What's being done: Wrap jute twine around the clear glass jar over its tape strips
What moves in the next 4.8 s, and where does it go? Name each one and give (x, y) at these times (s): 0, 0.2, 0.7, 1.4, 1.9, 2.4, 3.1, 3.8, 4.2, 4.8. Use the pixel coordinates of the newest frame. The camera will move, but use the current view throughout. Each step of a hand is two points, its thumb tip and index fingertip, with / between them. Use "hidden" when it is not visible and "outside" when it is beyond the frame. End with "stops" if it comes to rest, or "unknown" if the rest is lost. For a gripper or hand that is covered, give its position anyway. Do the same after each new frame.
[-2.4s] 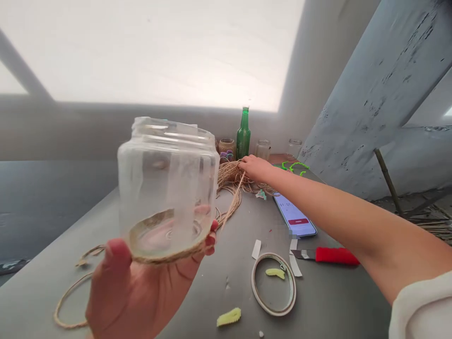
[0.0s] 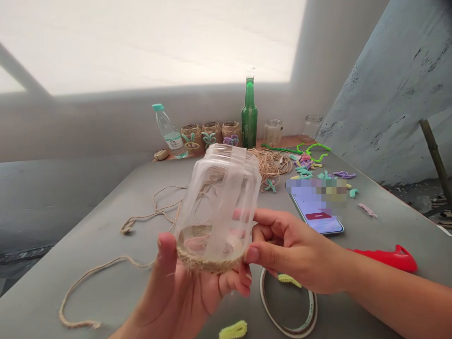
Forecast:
clear glass jar with tape strips: (218, 209) (219, 215) (224, 208) (215, 198) (221, 204) (228, 195) (214, 196) (221, 204) (228, 206) (223, 202)
left hand: (171, 224)/(243, 219) (162, 227)/(250, 238) (186, 224)/(224, 226) (197, 218)/(215, 202) (186, 222)/(223, 204) (202, 216)/(226, 210) (206, 223)/(229, 221) (203, 225)/(220, 225) (203, 223)/(243, 225) (224, 236)/(227, 219)
right hand: (243, 251)/(225, 216) (246, 258)/(223, 229) (237, 262)/(234, 229) (239, 246)/(235, 226) (237, 245)/(236, 204) (243, 235)/(247, 197) (245, 239)/(243, 201) (244, 248)/(256, 201) (245, 252)/(240, 210) (240, 241)/(245, 205)

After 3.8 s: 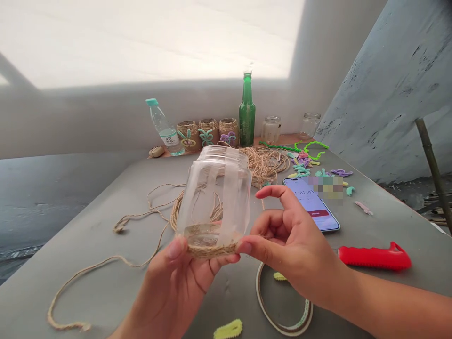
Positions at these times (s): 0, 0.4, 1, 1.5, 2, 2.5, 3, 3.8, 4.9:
clear glass jar with tape strips: (215, 202) (222, 205) (218, 200) (208, 199) (218, 201) (210, 196) (205, 193) (225, 196) (219, 201)
tangled bundle of jute twine: (263, 165) (267, 164) (262, 168) (259, 167) (262, 168) (258, 169) (256, 169) (270, 171) (266, 175)
left hand: (197, 224)/(214, 224) (196, 222)/(238, 224) (218, 235)/(223, 218) (200, 221)/(221, 217) (197, 218)/(233, 220) (206, 219)/(219, 213) (191, 215)/(203, 194) (190, 214)/(221, 210) (197, 217)/(218, 206)
right hand: (239, 247)/(252, 199) (239, 252)/(235, 208) (234, 240)/(241, 204) (239, 231)/(240, 205) (238, 243)/(234, 193) (238, 238)/(242, 190) (240, 227)/(240, 200) (243, 243)/(243, 185) (236, 249)/(233, 195)

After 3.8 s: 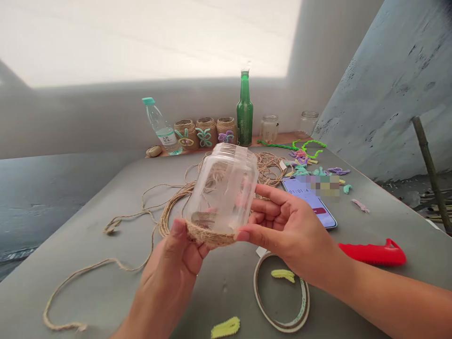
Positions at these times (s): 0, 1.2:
right hand: (239, 241)/(240, 184) (233, 247)/(230, 193)

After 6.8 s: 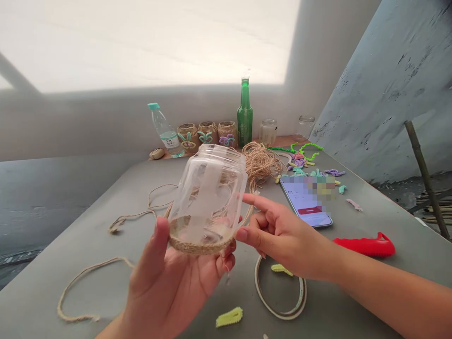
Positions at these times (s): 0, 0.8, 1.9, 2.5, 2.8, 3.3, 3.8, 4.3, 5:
clear glass jar with tape strips: (209, 200) (210, 199) (222, 196) (212, 194) (214, 197) (222, 204) (215, 202) (219, 203) (196, 197)
tangled bundle of jute twine: (260, 163) (256, 164) (260, 165) (257, 163) (257, 163) (262, 162) (256, 165) (258, 167) (254, 171)
left hand: (171, 211)/(214, 198) (215, 233)/(218, 209) (219, 227)/(224, 216) (200, 215)/(218, 205) (202, 218)/(215, 201) (202, 220)/(229, 213) (221, 235)/(222, 212) (207, 220)/(233, 216) (185, 220)/(210, 209)
right hand: (235, 240)/(231, 199) (235, 243)/(234, 205) (236, 231)/(240, 197) (242, 225)/(239, 197) (242, 228)/(244, 199) (240, 247)/(233, 209) (237, 244)/(238, 207) (242, 234)/(234, 198) (247, 223)/(240, 209)

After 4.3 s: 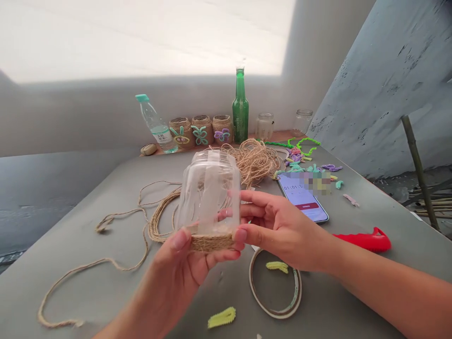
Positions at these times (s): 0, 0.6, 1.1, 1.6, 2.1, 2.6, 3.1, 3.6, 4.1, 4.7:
clear glass jar with tape strips: (210, 201) (183, 195) (180, 207) (176, 219) (185, 204) (199, 215) (211, 196) (209, 202) (199, 196) (211, 206)
tangled bundle of jute twine: (252, 162) (249, 166) (245, 147) (247, 150) (254, 150) (257, 150) (258, 151) (257, 151) (255, 153) (257, 156)
left hand: (195, 220)/(225, 215) (168, 221)/(199, 208) unknown
right hand: (233, 234)/(227, 195) (241, 221)/(235, 207) (240, 166)/(237, 158) (253, 164)/(247, 163) (248, 240)/(252, 249) (240, 234)/(229, 202) (245, 224)/(235, 202) (237, 235)/(234, 204) (236, 238)/(236, 238) (229, 251)/(227, 202)

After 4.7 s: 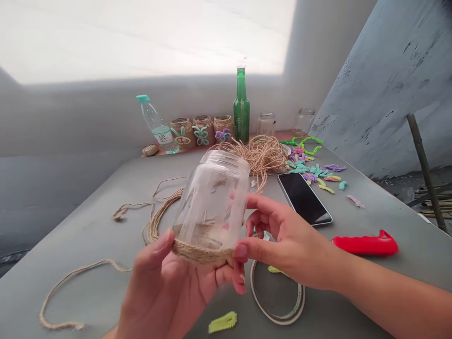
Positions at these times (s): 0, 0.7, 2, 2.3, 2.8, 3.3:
tangled bundle of jute twine: (258, 155) (256, 158) (258, 163) (256, 167) (261, 170) (258, 170)
left hand: (184, 222)/(231, 217) (203, 222)/(222, 214) (218, 229)/(221, 210) (204, 226)/(227, 220) (201, 222)/(240, 221) (213, 220)/(223, 211)
right hand: (229, 254)/(227, 203) (238, 230)/(242, 219) (235, 245)/(244, 188) (239, 235)/(242, 198) (236, 239)/(233, 197) (237, 241)/(245, 225)

